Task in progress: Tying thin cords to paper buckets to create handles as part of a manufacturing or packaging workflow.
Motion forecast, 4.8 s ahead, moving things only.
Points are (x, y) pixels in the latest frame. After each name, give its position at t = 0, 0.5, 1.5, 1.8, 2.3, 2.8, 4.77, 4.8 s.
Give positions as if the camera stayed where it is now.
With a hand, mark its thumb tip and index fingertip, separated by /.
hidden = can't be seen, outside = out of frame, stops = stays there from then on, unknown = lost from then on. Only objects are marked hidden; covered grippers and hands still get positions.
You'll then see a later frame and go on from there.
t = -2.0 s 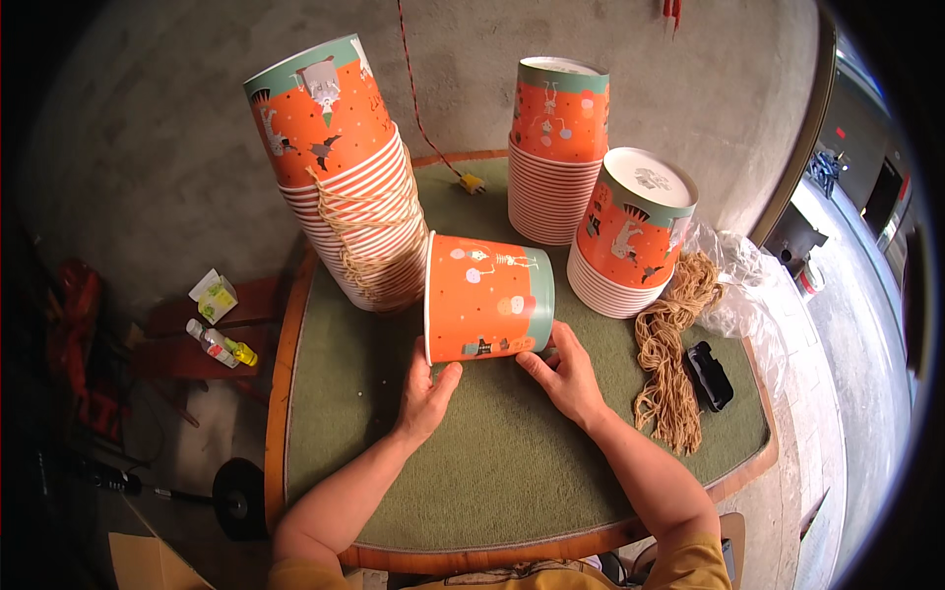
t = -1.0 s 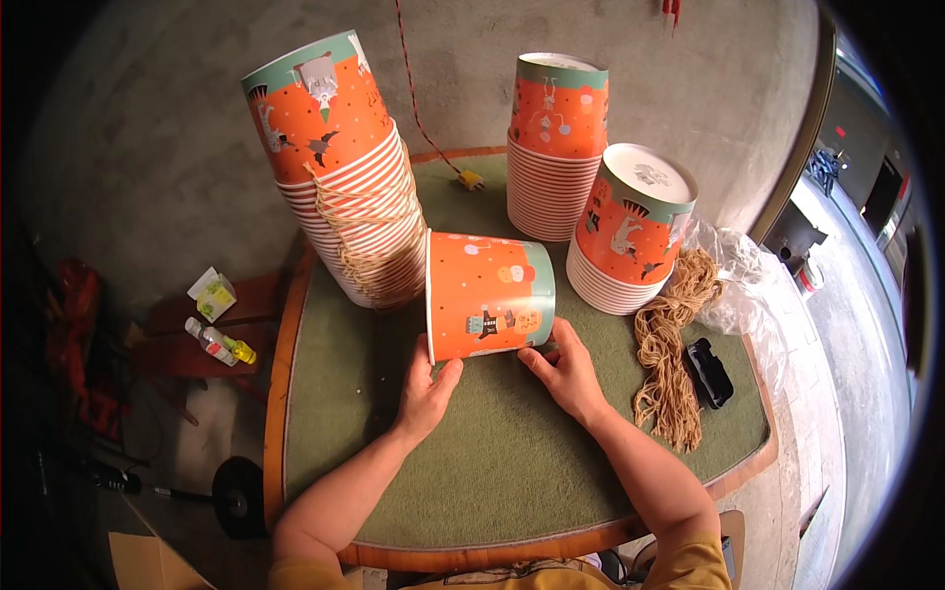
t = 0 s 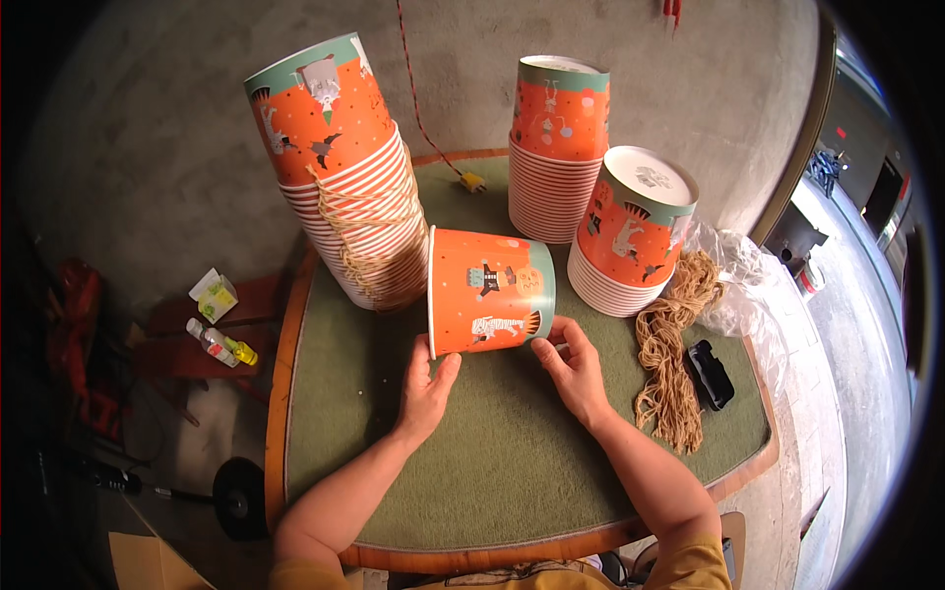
left hand: (456, 355)/(454, 337) (457, 356)/(455, 339) (452, 354)/(453, 339) (451, 351)/(450, 333) (454, 356)/(451, 335) (446, 342)/(446, 333) (407, 240)/(419, 240) (409, 240)/(421, 240)
right hand: (534, 342)/(539, 328) (533, 348)/(539, 327) (535, 343)/(543, 336) (539, 342)/(543, 336) (537, 343)/(543, 335) (530, 344)/(541, 336) (549, 281)/(531, 267) (548, 284)/(530, 271)

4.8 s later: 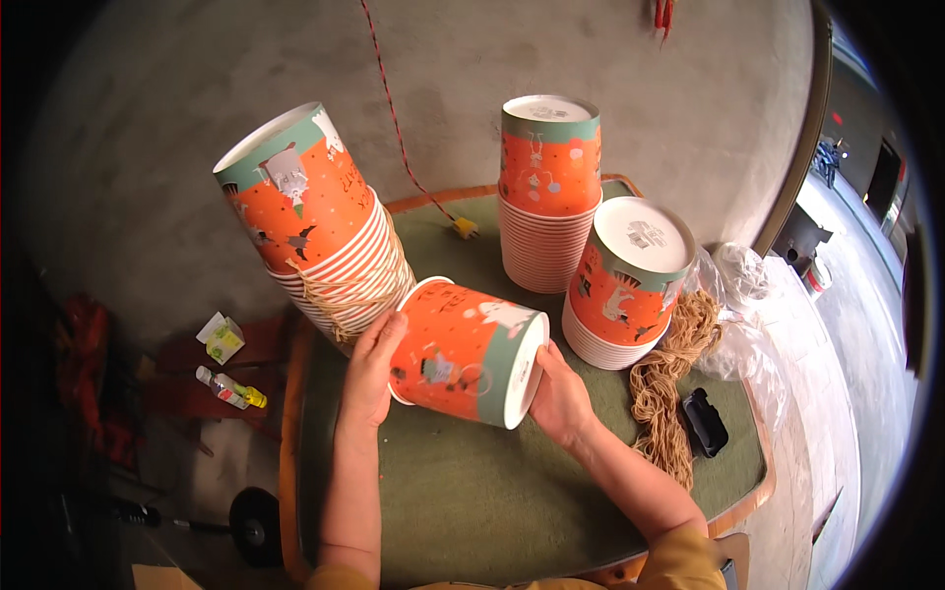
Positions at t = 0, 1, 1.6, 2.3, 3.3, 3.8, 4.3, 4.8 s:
orange Halloween paper bucket: (467, 354) (503, 347) (505, 350) (488, 368) (492, 325) (496, 334) (469, 337) (476, 332)
left hand: (396, 313)/(409, 309) (460, 370)/(476, 347) (470, 392)/(488, 371) (444, 362)/(458, 342) (450, 361)/(459, 364) (486, 379)/(491, 373) (423, 367)/(434, 331) (444, 383)/(448, 343)
right hand: (539, 343)/(522, 328) (528, 367)/(508, 360) (531, 366)/(513, 358) (543, 342)/(534, 335) (547, 342)/(551, 305) (497, 380)/(567, 300) (531, 362)/(553, 300) (553, 353)/(551, 305)

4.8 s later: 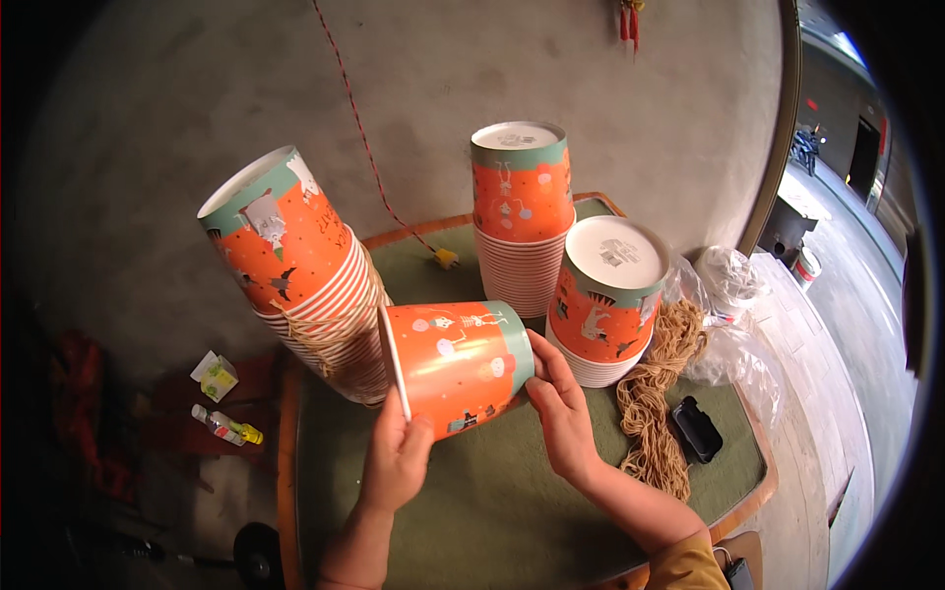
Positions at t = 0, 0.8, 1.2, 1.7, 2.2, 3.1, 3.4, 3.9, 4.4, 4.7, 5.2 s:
orange Halloween paper bucket: (455, 363) (499, 395) (468, 425) (512, 402) (509, 394) (434, 362) (452, 363) (428, 373) (446, 380) (443, 388) (451, 398)
left hand: (427, 413)/(428, 375) (528, 489)/(541, 445) (537, 503)/(520, 453) (539, 499)/(551, 470) (521, 504)/(535, 476) (487, 449)/(486, 414) (478, 451)/(475, 427) (483, 445)/(465, 434) (451, 435)/(441, 418) (446, 421)/(442, 395) (464, 430)/(469, 400)
right hand: (533, 377)/(528, 331) (541, 388)/(524, 375) (515, 408)/(496, 398) (524, 411)/(506, 403) (516, 412)/(496, 404) (523, 369)/(509, 376) (536, 360)/(517, 368) (526, 361)/(481, 372) (530, 355)/(497, 378) (519, 366)/(494, 384) (529, 391)/(535, 397)

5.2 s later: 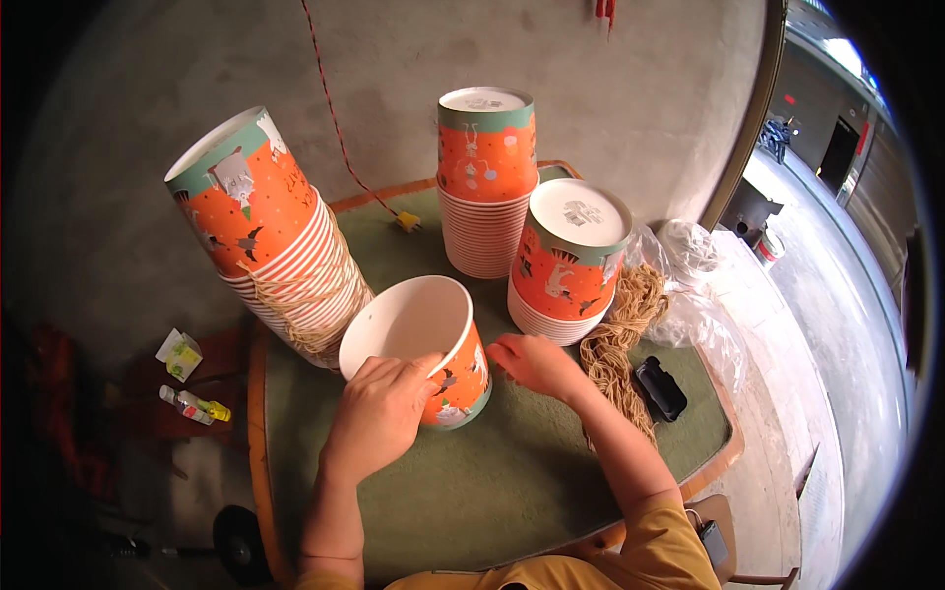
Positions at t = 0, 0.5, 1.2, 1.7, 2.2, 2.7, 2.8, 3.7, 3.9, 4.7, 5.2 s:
orange Halloween paper bucket: (418, 354) (430, 344) (425, 343) (425, 343) (425, 343) (425, 343) (425, 343) (425, 343) (425, 343) (419, 339) (397, 341)
thin jute cord: hidden hidden hidden (449, 395) (469, 379) (454, 392) (454, 392) (453, 391) (452, 391) (463, 375) (454, 368)
left hand: (431, 386)/(435, 355) (445, 408)/(458, 385) (444, 398)/(449, 361) (455, 404)/(468, 375) (441, 392)/(437, 396) (444, 391)/(439, 394) (443, 391)/(439, 394) (441, 391)/(438, 395) (440, 393)/(435, 394) (450, 390)/(444, 376) (436, 378)/(438, 350)
right hand: (493, 349)/(498, 356) (586, 350)/(584, 349) (514, 399)/(512, 389) (495, 371)/(495, 360) (548, 345)/(549, 325) (464, 401)/(467, 388) (465, 400)/(468, 390) (463, 394)/(462, 385) (461, 393)/(461, 385) (478, 370)/(481, 371) (467, 365)/(471, 365)

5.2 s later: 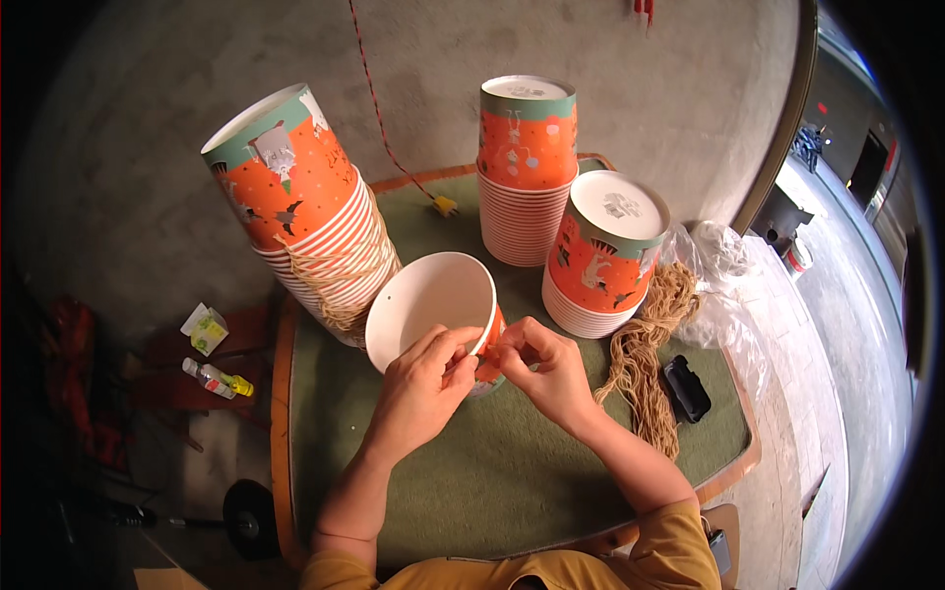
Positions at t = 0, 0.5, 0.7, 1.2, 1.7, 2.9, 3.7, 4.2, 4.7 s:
orange Halloween paper bucket: (436, 322) (437, 322) (438, 322) (427, 331) (438, 340) (442, 361) (444, 361) (467, 347) (463, 347)
thin jute cord: (489, 353) (489, 352) (490, 352) (485, 354) hidden (548, 360) (555, 365) stops
left hand: (471, 362)/(475, 333) (468, 363)/(479, 333) (470, 363)/(480, 335) (466, 356)/(472, 345) (495, 372)/(486, 370) (490, 372)/(495, 379) (497, 382)/(502, 380) (499, 396)/(491, 390) (500, 397)/(491, 392)
right hand: (502, 350)/(506, 351) (501, 348)/(502, 349) (501, 350)/(502, 349) (496, 360)/(497, 356) (507, 360)/(515, 370) (506, 383)/(518, 405) (515, 405)/(524, 396) (517, 397)/(520, 393) (504, 390)/(505, 402)

